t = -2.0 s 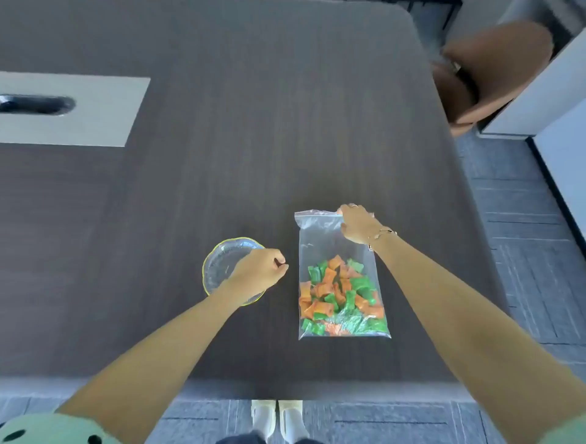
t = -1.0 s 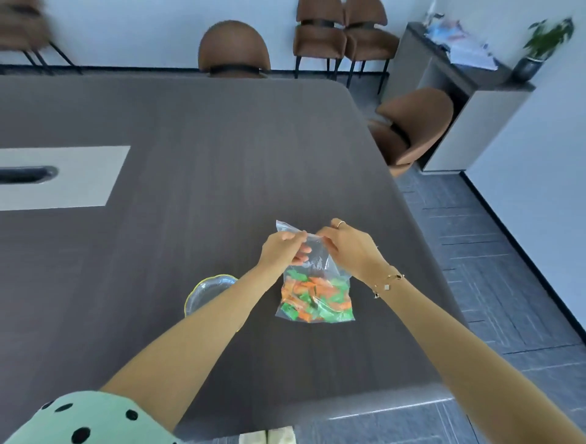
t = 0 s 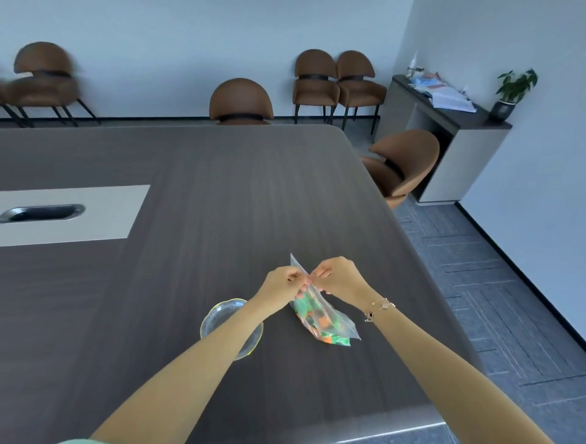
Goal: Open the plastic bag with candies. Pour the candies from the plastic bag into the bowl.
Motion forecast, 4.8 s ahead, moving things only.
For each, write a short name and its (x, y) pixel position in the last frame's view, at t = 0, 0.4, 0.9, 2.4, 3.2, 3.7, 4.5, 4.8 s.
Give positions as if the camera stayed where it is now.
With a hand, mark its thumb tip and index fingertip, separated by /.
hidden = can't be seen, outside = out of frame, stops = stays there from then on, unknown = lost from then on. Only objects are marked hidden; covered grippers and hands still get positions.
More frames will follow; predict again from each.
clear plastic zip bag: (320, 308) (317, 312) (316, 310) (311, 300) (257, 308) (230, 326) (218, 348) (221, 340)
orange and green wrapped candies: (320, 320) (319, 323) (318, 322) (317, 331) (272, 347) (240, 360) (234, 367) (235, 359)
left hand: (302, 275)/(308, 285) (293, 284)/(290, 294) (288, 293)/(282, 305) (261, 293)/(270, 299) (262, 355)/(240, 314) (234, 356)/(236, 338) (233, 375)/(233, 370) (233, 368)/(231, 365)
right hand: (312, 278)/(312, 282) (313, 285)/(316, 292) (321, 296)/(321, 288) (323, 300)/(317, 293) (272, 299)/(262, 306) (239, 328)/(243, 321) (225, 381)/(236, 347) (231, 367)/(244, 339)

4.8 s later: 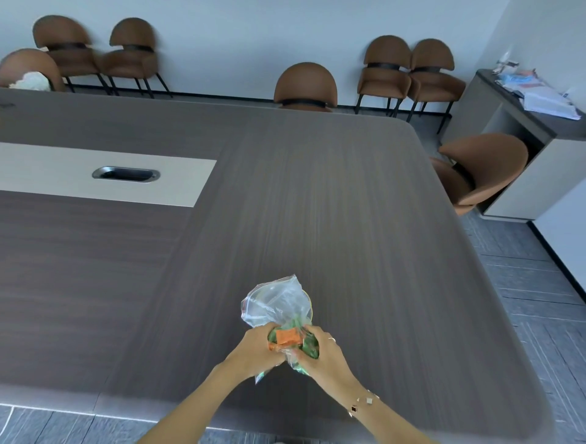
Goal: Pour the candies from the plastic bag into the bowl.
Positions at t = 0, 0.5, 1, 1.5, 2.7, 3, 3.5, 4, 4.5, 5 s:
clear plastic zip bag: (279, 320) (287, 319) (286, 318) (283, 316) (282, 314) (281, 306) (283, 293) (280, 287) (276, 288) (277, 279)
orange and green wrapped candies: (290, 341) (290, 325) (287, 321) (283, 317) (283, 320) (282, 320) (283, 311) stops
left hand: (288, 349)/(286, 347) (286, 347)/(282, 319) (283, 347)/(277, 317) (279, 327)/(274, 302) (256, 306)/(259, 303) (252, 291)/(256, 301) (259, 275)/(256, 287) (256, 264)/(248, 277) (258, 256)/(253, 267) (259, 240)/(255, 252)
right hand: (287, 349)/(299, 324) (296, 336)/(304, 324) (296, 329)/(301, 318) (294, 310)/(300, 299) (311, 294)/(308, 298) (308, 288)/(312, 301) (310, 270)/(309, 283) (306, 261)/(303, 274) (308, 254)/(306, 269) (311, 241)/(309, 256)

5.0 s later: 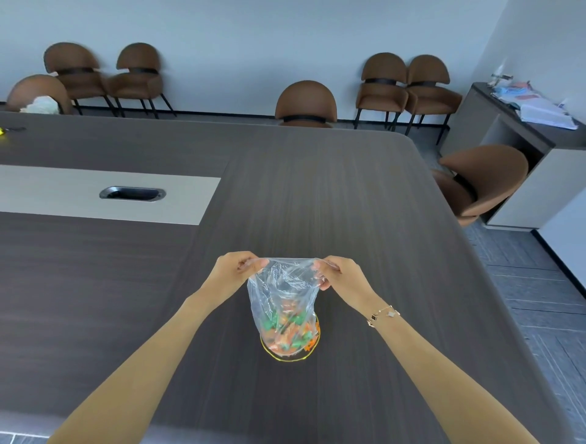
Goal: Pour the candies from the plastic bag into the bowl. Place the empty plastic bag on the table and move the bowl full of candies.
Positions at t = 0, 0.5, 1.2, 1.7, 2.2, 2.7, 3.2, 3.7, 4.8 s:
clear plastic zip bag: (285, 299) (287, 286) (234, 260) (227, 322) (224, 332) (212, 334) stops
glass bowl with yellow rim: (290, 335) (290, 335) (290, 335) (290, 335) (290, 335) (290, 335) (290, 331) (291, 328) (316, 207)
orange and green wrapped candies: (289, 333) (290, 333) (290, 333) (290, 333) (290, 333) (290, 333) (290, 333) (291, 329) (316, 209)
left hand: (266, 260)/(262, 272) (269, 242)/(264, 254) (196, 288)/(204, 276) (192, 365)/(196, 343) (201, 363)/(209, 336) (253, 310)/(258, 297) (259, 325)/(267, 316) (262, 324)/(268, 311) (296, 201)/(299, 198)
right hand: (318, 260)/(316, 275) (320, 243)/(321, 259) (254, 275)/(251, 271) (238, 371)/(248, 354) (241, 374)/(240, 351) (326, 312)/(328, 297) (319, 322)/(317, 321) (323, 320)/(318, 328) (342, 206)/(339, 213)

